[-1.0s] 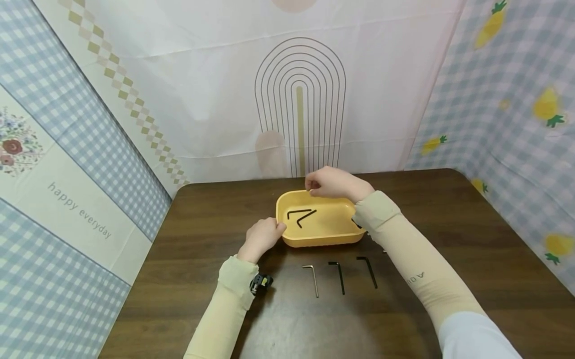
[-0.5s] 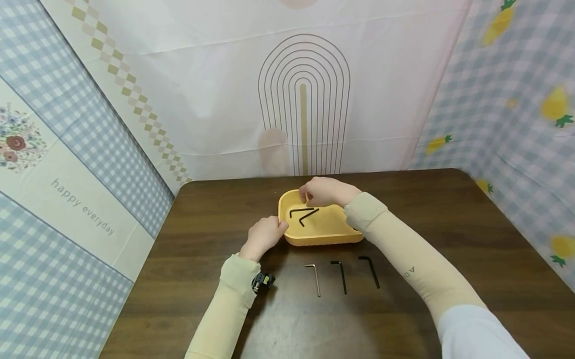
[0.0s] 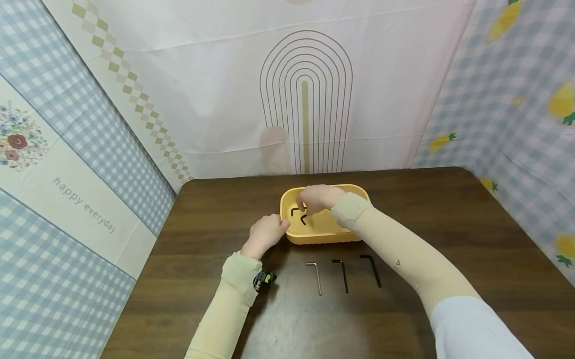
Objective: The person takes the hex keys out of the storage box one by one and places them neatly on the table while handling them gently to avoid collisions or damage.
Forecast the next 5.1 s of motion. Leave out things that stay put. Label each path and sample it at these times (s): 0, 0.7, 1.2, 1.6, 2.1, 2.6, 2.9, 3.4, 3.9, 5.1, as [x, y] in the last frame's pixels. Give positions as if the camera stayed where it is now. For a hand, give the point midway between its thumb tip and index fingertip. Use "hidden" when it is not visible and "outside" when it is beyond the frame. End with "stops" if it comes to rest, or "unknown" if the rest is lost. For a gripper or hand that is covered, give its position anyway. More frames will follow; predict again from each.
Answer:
black hex key: [306, 216] [303, 220] [314, 223] [318, 225] [318, 225] [320, 225] [321, 220] [320, 210] [323, 203] [379, 182]
right hand: [309, 212] [307, 218] [310, 224] [312, 230] [312, 229] [313, 224] [310, 219] [309, 207] [313, 199] [371, 171]

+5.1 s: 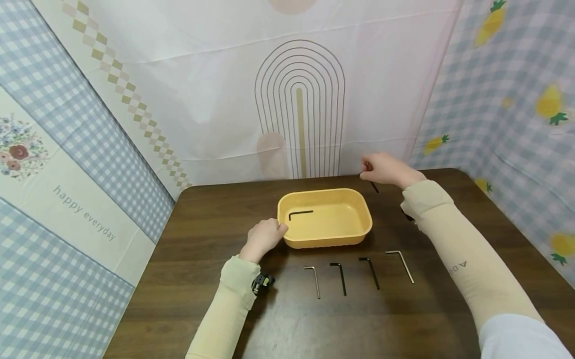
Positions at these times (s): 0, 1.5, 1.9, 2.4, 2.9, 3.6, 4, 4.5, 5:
black hex key: [373, 184] [440, 253] [439, 261] [437, 264] stops
right hand: [366, 173] [425, 239] [428, 245] [428, 248] stops

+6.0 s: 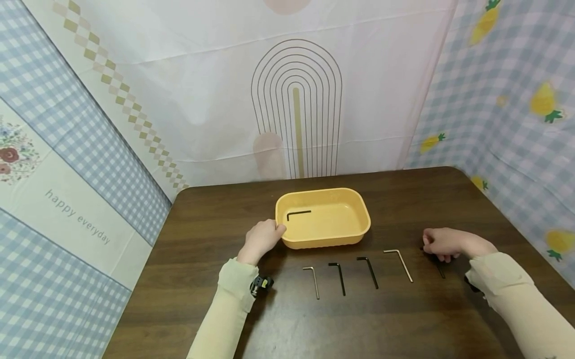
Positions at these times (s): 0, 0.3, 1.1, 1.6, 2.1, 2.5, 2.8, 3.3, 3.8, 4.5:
right hand: [427, 248] [434, 241] [405, 214] [363, 188] [328, 180] [317, 185] [306, 193] [289, 200] [287, 210] [295, 220]

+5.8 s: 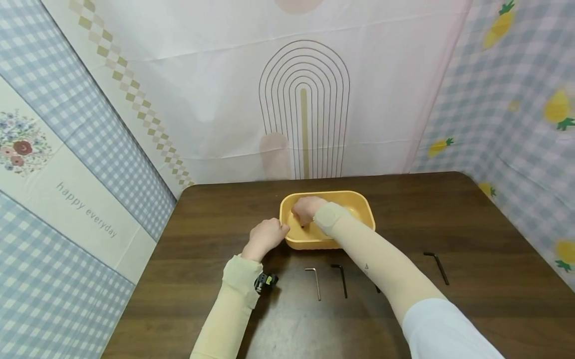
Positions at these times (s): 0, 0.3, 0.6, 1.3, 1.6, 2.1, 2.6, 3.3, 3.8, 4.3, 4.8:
black hex key: [303, 224] [304, 223] [304, 224] [321, 208] [331, 195] [394, 181] [452, 195] [478, 224] [476, 250] [470, 262] [464, 266]
left hand: [285, 231] [284, 231] [285, 231] [285, 230] [285, 229] [285, 229] [284, 229] [285, 211] stops
right hand: [307, 220] [307, 218] [306, 219] [309, 200] [322, 186] [388, 171] [448, 182] [472, 210] [466, 234] [457, 245] [453, 249]

